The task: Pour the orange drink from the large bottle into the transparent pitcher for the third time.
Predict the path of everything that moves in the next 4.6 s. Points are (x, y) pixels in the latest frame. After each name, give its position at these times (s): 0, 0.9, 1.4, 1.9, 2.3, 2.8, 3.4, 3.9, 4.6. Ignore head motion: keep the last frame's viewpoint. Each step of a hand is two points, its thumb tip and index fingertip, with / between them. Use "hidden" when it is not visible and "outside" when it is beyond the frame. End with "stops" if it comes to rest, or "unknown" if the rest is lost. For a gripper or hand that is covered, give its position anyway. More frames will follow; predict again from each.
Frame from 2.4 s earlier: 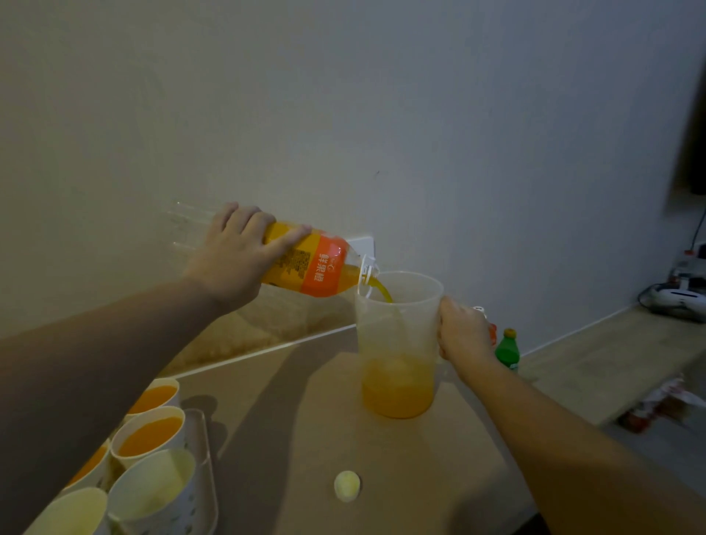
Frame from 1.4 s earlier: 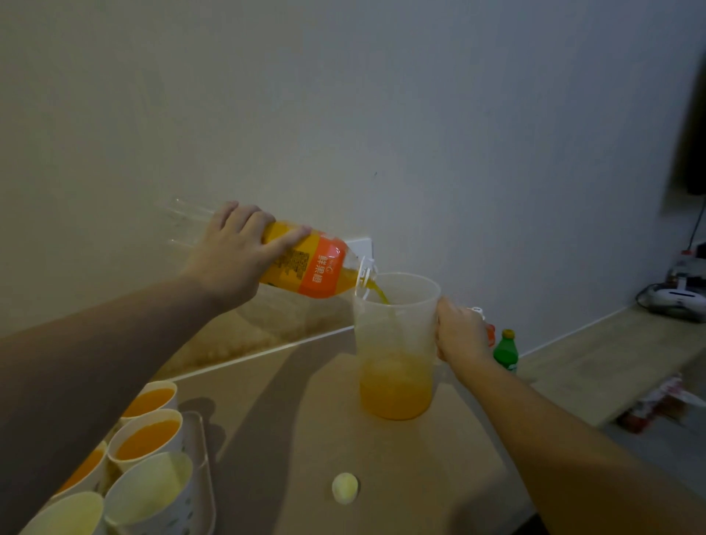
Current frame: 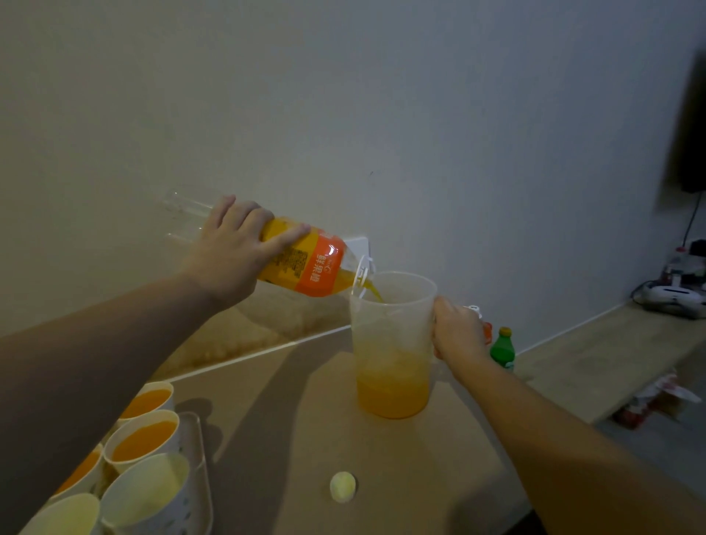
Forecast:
large clear bottle with orange label: (265, 247) (267, 241) (269, 239) (269, 238) (270, 235) (272, 231) (276, 225) (281, 220) (294, 212)
left hand: (251, 271)/(300, 219) (252, 265)/(304, 216) (254, 262)/(305, 215) (255, 263)/(306, 215) (256, 259)/(309, 213) (256, 251)/(313, 211) (261, 249)/(318, 209) (266, 243)/(325, 208) (274, 242)/(341, 205)

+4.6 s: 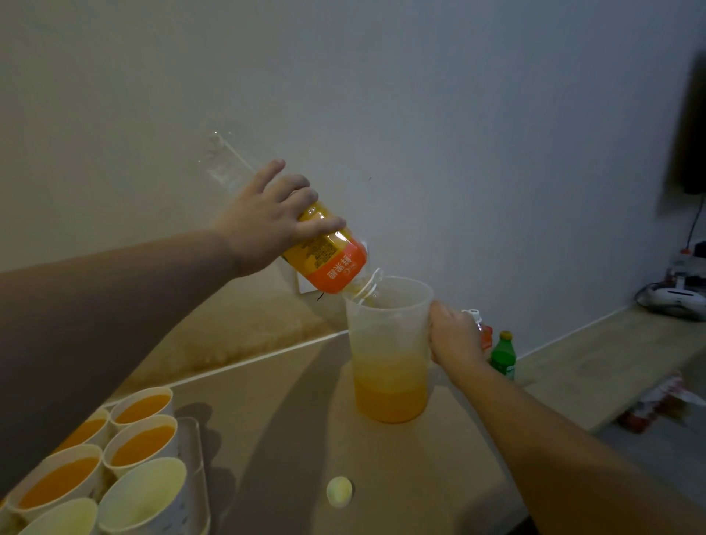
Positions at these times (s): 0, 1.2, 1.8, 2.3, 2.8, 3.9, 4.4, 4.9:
large clear bottle with orange label: (291, 218) (306, 212) (303, 210) (289, 228) (304, 275) (284, 316) (282, 325) (279, 333)
left hand: (272, 248)/(337, 211) (294, 240)/(358, 210) (287, 238)/(355, 210) (284, 251)/(324, 187) (313, 302)/(276, 235) (298, 335)/(260, 295) (293, 343)/(260, 302) (287, 355)/(253, 310)

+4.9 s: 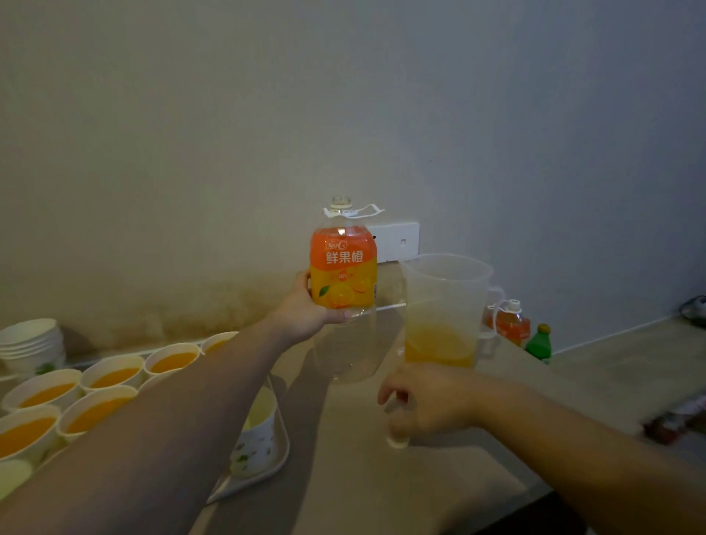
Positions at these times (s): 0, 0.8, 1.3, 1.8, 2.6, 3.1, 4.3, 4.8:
white bottle cap: (397, 439) (356, 198) (333, 194) stops
right hand: (386, 426)/(377, 397) (341, 193)/(347, 189) (330, 186)/(333, 183) (323, 192)/(327, 187) (329, 189)/(329, 184) (328, 187)/(330, 186) (324, 189)/(325, 183) (326, 190)/(332, 183)

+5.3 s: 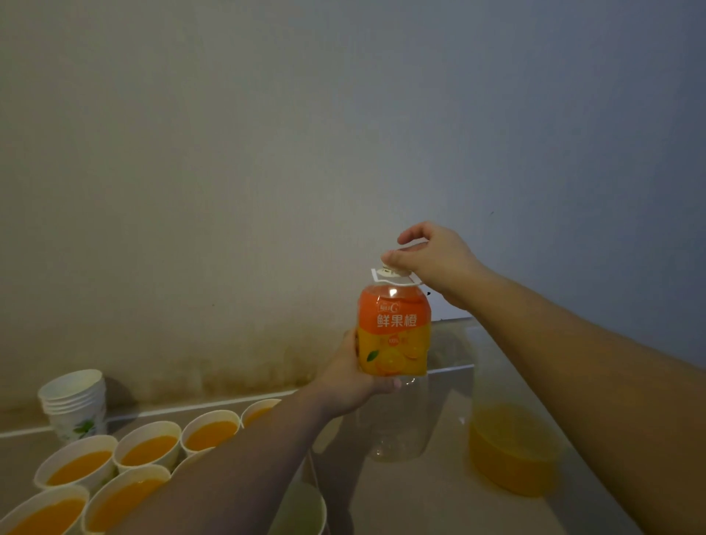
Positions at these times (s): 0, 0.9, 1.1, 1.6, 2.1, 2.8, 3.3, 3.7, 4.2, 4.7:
large clear bottle with orange label: (394, 363) (394, 362) (393, 361) (392, 361) (374, 351) (364, 334) stops
transparent plastic pitcher: (521, 411) (521, 411) (521, 411) (521, 411) (521, 411) (521, 411) (521, 411) (521, 411) (521, 411) (536, 415)
white bottle cap: (394, 257) (392, 258) (393, 259) (393, 258) (374, 255) (364, 248) stops
left hand: (406, 386)/(374, 326) (404, 385)/(374, 325) (405, 382)/(372, 325) (403, 383)/(374, 326) (387, 375)/(346, 322) (358, 320)/(343, 331) (355, 314)/(341, 326) (376, 324)/(355, 332) (501, 391)/(467, 355) (504, 372)/(471, 357)
right hand: (384, 250)/(396, 237) (390, 252)/(395, 235) (382, 251)/(393, 236) (382, 252)/(402, 237) (407, 288)/(409, 283) (367, 358)/(381, 337) (371, 363)/(372, 329) (383, 366)/(391, 331) (571, 341)/(561, 335) (583, 368)/(570, 390)

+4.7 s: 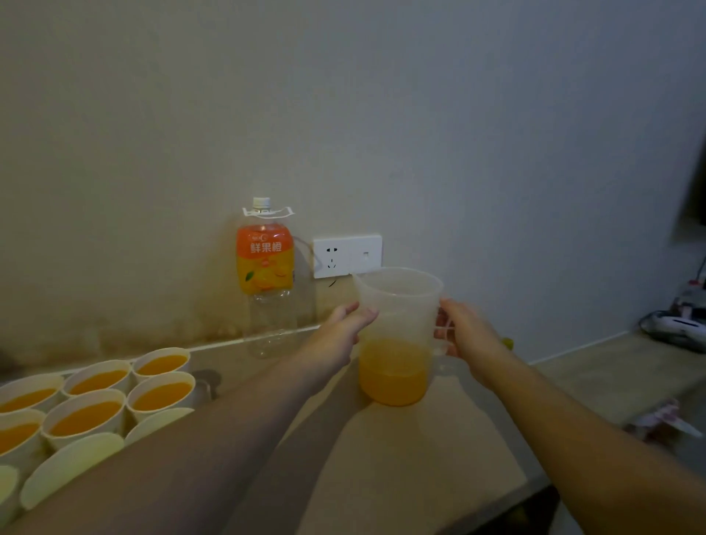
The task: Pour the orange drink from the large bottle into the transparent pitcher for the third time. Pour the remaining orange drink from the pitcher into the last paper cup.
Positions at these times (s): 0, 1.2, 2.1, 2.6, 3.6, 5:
transparent plastic pitcher: (397, 336) (203, 352) outside outside outside outside
left hand: (375, 304)/(357, 298) (104, 284)/(114, 259) outside outside outside outside
right hand: (440, 298)/(430, 318) (309, 230)/(339, 272) (3, 327)/outside (8, 328)/outside outside outside

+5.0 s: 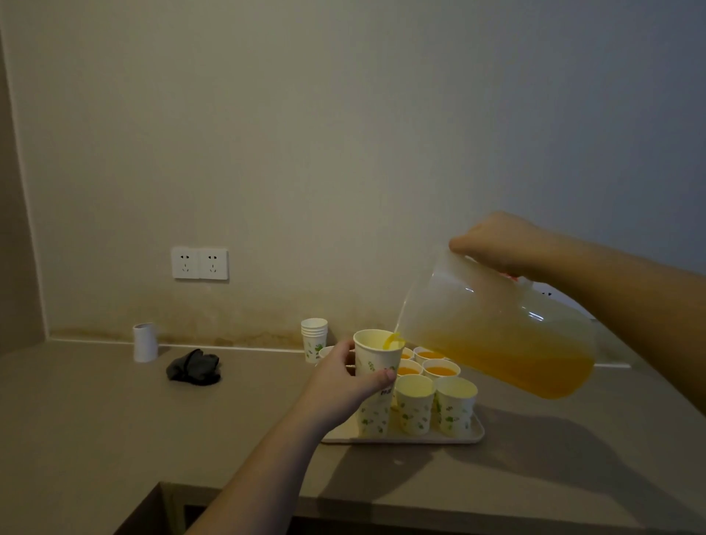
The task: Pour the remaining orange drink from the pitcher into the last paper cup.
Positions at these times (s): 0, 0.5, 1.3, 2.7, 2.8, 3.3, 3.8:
left hand: (397, 370)/(373, 339) (396, 371)/(369, 338) (396, 374)/(371, 342) (399, 380)/(375, 342) (399, 381)/(375, 344) stops

